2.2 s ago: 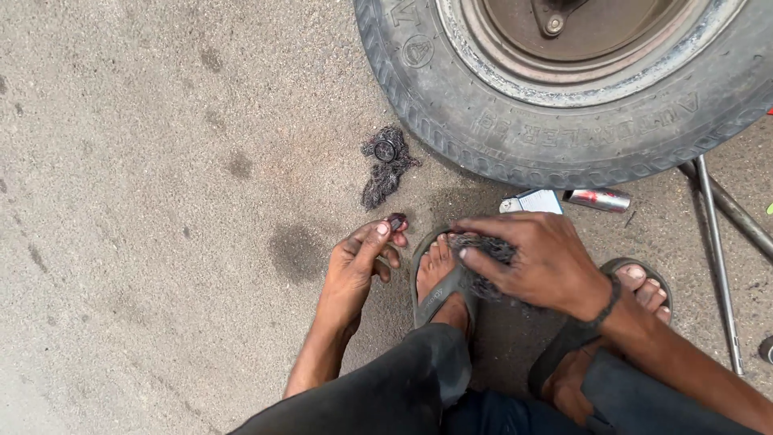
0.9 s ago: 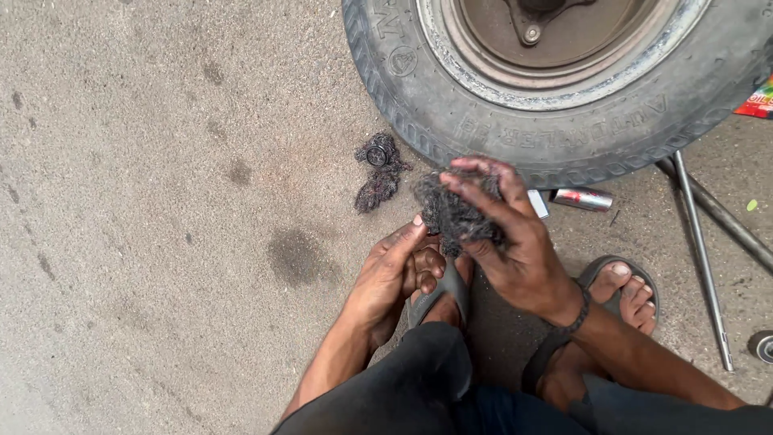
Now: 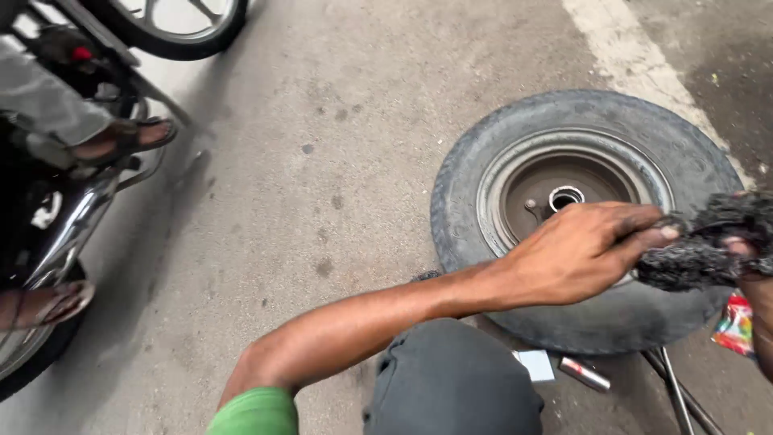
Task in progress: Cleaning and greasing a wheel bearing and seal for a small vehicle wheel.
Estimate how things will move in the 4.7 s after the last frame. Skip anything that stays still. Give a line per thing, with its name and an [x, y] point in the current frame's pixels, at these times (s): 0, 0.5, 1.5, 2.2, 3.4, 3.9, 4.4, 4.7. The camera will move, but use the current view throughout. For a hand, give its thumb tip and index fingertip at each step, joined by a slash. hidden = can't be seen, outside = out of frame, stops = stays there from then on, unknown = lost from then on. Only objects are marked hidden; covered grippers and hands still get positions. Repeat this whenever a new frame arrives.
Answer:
dark cotton waste rag: [713, 245] outside outside outside outside outside outside outside
left hand: [662, 242]/[657, 239] outside outside outside outside outside/[745, 207] outside outside

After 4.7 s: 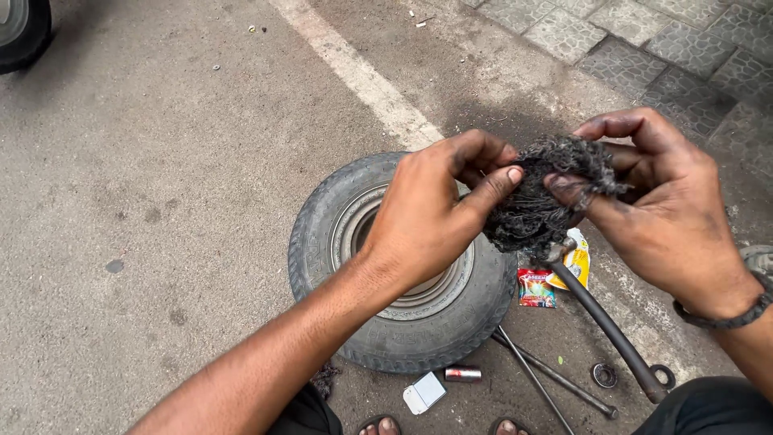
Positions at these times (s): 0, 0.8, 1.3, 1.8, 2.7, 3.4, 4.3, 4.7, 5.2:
dark cotton waste rag: [546, 193] [551, 169] [558, 192] [558, 205] [612, 190] [583, 192] [610, 203] [552, 183] [531, 193]
small black seal ring: hidden hidden hidden hidden [512, 122] hidden [516, 167] [510, 163] [502, 158]
left hand: [518, 177]/[509, 162] [515, 184]/[516, 174] [518, 177]/[517, 167] [533, 167]/[531, 153] [507, 144]/[499, 136] [544, 183]/[552, 165] [507, 155]/[534, 148] [516, 159]/[533, 165] [508, 158]/[511, 163]
right hand: [562, 189]/[575, 143] [567, 187]/[556, 122] [563, 176]/[572, 139] [574, 167]/[591, 136] [621, 140]/[646, 114] [554, 183]/[570, 159] [620, 155]/[592, 149] [559, 192]/[577, 152] [512, 217]/[533, 158]

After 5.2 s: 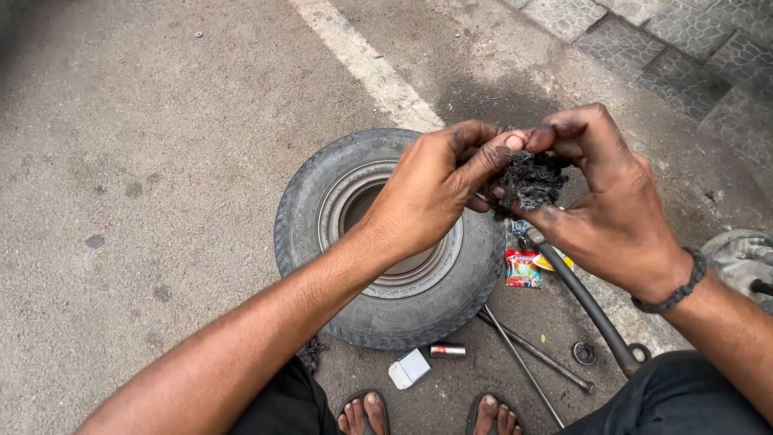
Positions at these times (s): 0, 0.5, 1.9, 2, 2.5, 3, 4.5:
dark cotton waste rag: [534, 179] [575, 158] [553, 171] [549, 182] [544, 179] [577, 216] [554, 190]
small black seal ring: [507, 142] [500, 138] hidden hidden hidden [511, 157] [517, 152]
left hand: [515, 141]/[513, 148] [485, 91]/[487, 141] [531, 178]/[513, 167] [537, 185]/[518, 171] [530, 182]/[524, 168] [510, 171]/[498, 158] [526, 181]/[524, 128]
right hand: [513, 203]/[539, 142] [588, 124]/[631, 96] [531, 167]/[555, 146] [541, 147]/[568, 133] [535, 171]/[542, 150] [572, 162]/[580, 152] [551, 161]/[582, 145]

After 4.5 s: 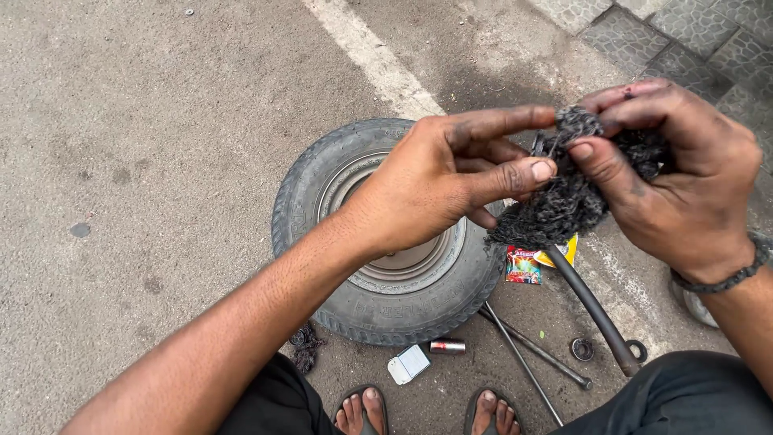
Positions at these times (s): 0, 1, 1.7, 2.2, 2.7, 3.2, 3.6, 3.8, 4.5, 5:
dark cotton waste rag: [570, 187] [606, 258] [551, 195] [565, 219] [542, 211] [540, 222] [551, 212] [547, 207] [547, 221] [558, 208]
small black seal ring: [537, 146] [512, 130] [527, 160] [528, 162] [504, 148] [506, 147] [506, 142] [507, 144] [512, 152] [502, 149]
left hand: [547, 178]/[543, 121] [519, 166]/[533, 105] [534, 200]/[531, 148] [535, 197]/[546, 127] [525, 192]/[514, 131] [516, 187]/[519, 119] [516, 178]/[510, 114] [508, 144]/[520, 123] [505, 125]/[516, 143] [495, 126]/[514, 123]
right hand: [568, 157]/[602, 142] [566, 193]/[577, 199] [546, 160]/[555, 135] [561, 159]/[558, 148] [545, 150]/[552, 128] [528, 162]/[536, 144] [548, 158]/[552, 138] [552, 147]/[554, 129] [527, 174]/[539, 159] [543, 160]/[555, 142]

